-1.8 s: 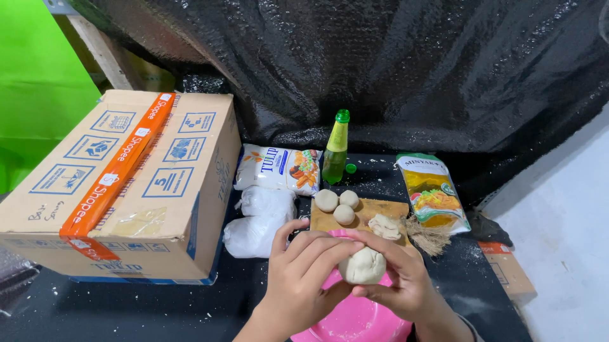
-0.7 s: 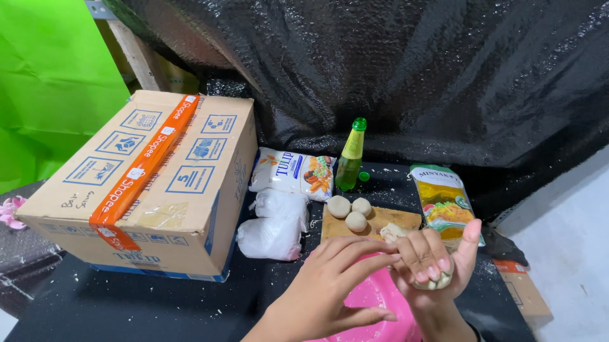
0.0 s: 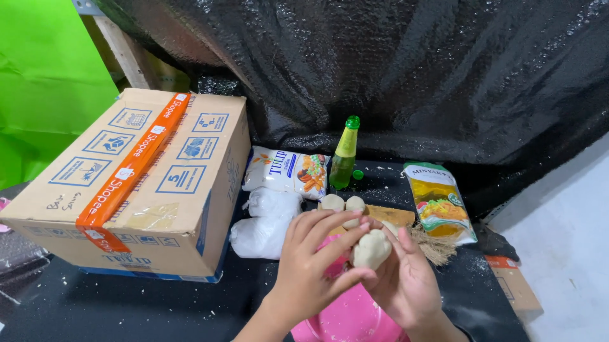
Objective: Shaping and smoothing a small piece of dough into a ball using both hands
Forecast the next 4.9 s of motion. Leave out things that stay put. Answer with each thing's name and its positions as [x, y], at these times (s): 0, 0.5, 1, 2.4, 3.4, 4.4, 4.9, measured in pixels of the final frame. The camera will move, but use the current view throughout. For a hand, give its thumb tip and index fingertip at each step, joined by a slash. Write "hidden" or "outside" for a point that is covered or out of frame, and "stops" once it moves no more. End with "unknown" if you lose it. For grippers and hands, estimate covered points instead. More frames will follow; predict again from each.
large piece of pale dough: [372, 250] [359, 247] [359, 253] [357, 289] [363, 289] [351, 293] [350, 285]
left hand: [375, 274]/[368, 226] [376, 261]/[354, 219] [372, 262]/[358, 234] [384, 290]/[369, 264] [387, 299]/[374, 261] [375, 313]/[366, 272] [374, 304]/[363, 258]
right hand: [402, 226]/[365, 219] [378, 251]/[360, 213] [376, 263]/[371, 211] [374, 284]/[376, 213] [382, 300]/[385, 208] [354, 321]/[372, 214] [351, 312]/[375, 209]

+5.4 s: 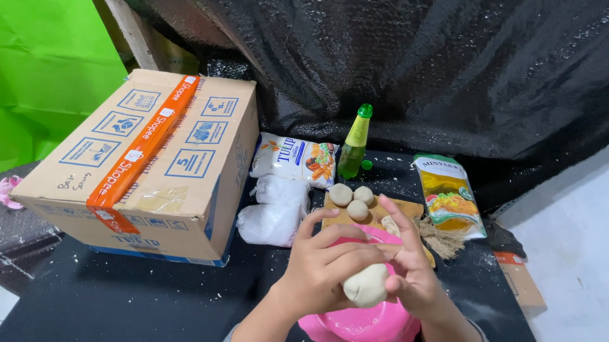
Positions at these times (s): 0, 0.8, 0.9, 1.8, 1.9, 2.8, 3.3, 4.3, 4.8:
large piece of pale dough: [366, 286] [388, 227] [393, 228] [372, 238] [376, 233] [383, 246] [383, 253] [390, 252] [399, 272]
left hand: [385, 282]/[387, 255] [377, 247]/[367, 215] [380, 254]/[370, 218] [363, 255]/[362, 237] [374, 249]/[350, 189] [386, 274]/[380, 225] [408, 276]/[378, 229] [400, 282]/[375, 204] [411, 292]/[402, 226]
right hand: [392, 283]/[384, 200] [389, 254]/[407, 217] [384, 254]/[409, 217] [365, 262]/[375, 221] [372, 256]/[379, 213] [402, 249]/[383, 219] [404, 244]/[375, 227] [413, 238]/[385, 238] [419, 255]/[391, 263]

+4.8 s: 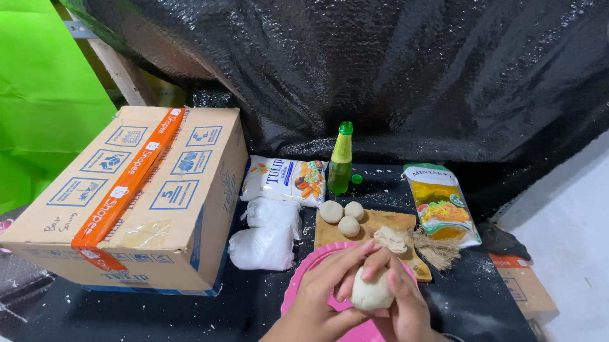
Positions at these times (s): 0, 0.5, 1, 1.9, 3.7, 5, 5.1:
large piece of pale dough: [372, 290] [380, 299] [378, 278] [400, 281] [301, 307] [357, 334] [366, 338]
left hand: [384, 310]/[372, 242] [401, 312]/[392, 271] [383, 269]/[390, 265] [406, 302]/[385, 250] [258, 258]/[309, 290] [344, 283]/[333, 272] [304, 287]/[334, 260]
right hand: [390, 271]/[367, 281] [437, 296]/[374, 225] [413, 226]/[352, 223] [422, 221]/[398, 281] [331, 308]/[310, 291] unknown

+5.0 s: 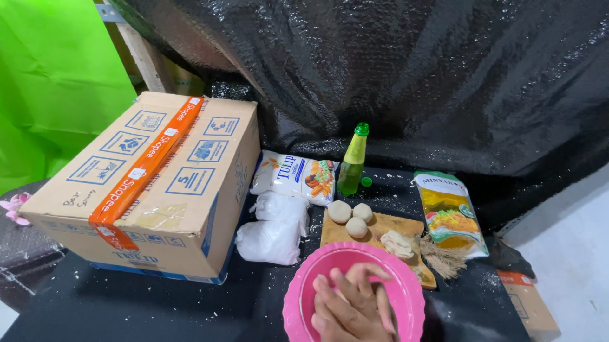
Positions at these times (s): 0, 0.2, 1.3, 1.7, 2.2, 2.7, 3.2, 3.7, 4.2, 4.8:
large piece of pale dough: [365, 338] outside [401, 292] [427, 293] [399, 255] [382, 271] [374, 272] [372, 280] [361, 265] [370, 284]
left hand: [349, 287]/[340, 275] [312, 287]/[343, 263] [424, 311]/[424, 287] [434, 326]/[392, 257] [389, 270]/[382, 265] [380, 281]/[367, 287] [378, 279]/[375, 262] [370, 281]/[363, 268] [373, 272]/[360, 271] [374, 277]/[354, 282]

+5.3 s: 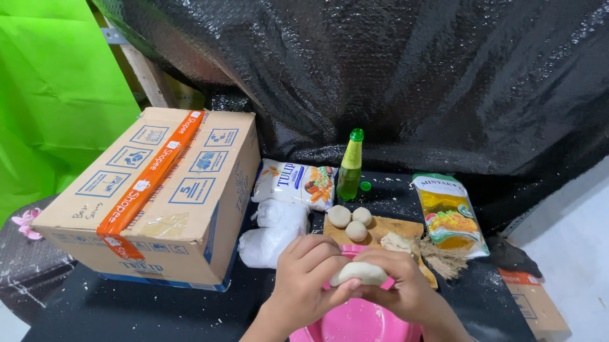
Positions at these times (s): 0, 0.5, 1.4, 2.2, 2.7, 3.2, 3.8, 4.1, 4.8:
large piece of pale dough: [359, 275] [356, 275] [350, 264] [355, 275] [348, 267] [349, 259] [362, 260] [359, 256] [355, 262]
left hand: [363, 277]/[347, 264] [363, 277]/[363, 263] [355, 273]/[352, 253] [355, 272]/[351, 267] [345, 257]/[350, 255] [348, 256]/[352, 247] [362, 275]/[357, 266] [364, 272]/[357, 260] [355, 268]/[353, 257]
right hand: [352, 292]/[350, 274] [349, 291]/[348, 271] [347, 277]/[346, 254] [349, 292]/[351, 274] [349, 278]/[353, 261] [355, 271]/[355, 249] [364, 272]/[358, 244] [363, 267]/[361, 240] [351, 273]/[354, 254]

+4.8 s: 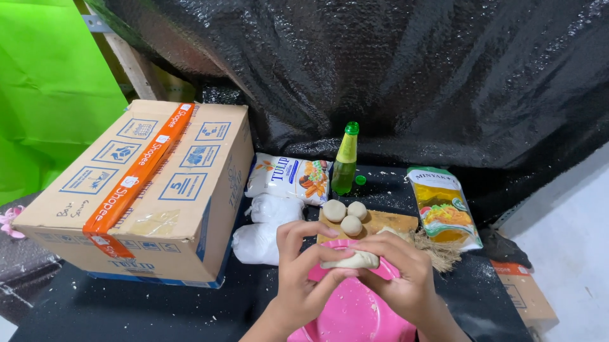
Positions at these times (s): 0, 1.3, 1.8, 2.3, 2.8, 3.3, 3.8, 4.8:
large piece of pale dough: [352, 259] [339, 260] [347, 256] [346, 260] [346, 266] [349, 260] [344, 266] [347, 257]
left hand: [352, 265]/[351, 254] [332, 244]/[337, 244] [345, 253]/[346, 246] [354, 262]/[353, 253] [356, 267]/[355, 262] [352, 255]/[358, 245] [364, 273]/[366, 258] [339, 244]/[350, 231]
right hand: [348, 270]/[351, 251] [338, 278]/[340, 246] [343, 270]/[344, 251] [342, 275]/[348, 262] [343, 275]/[351, 271] [347, 276]/[350, 266] [341, 282]/[342, 281] [344, 273]/[351, 264]

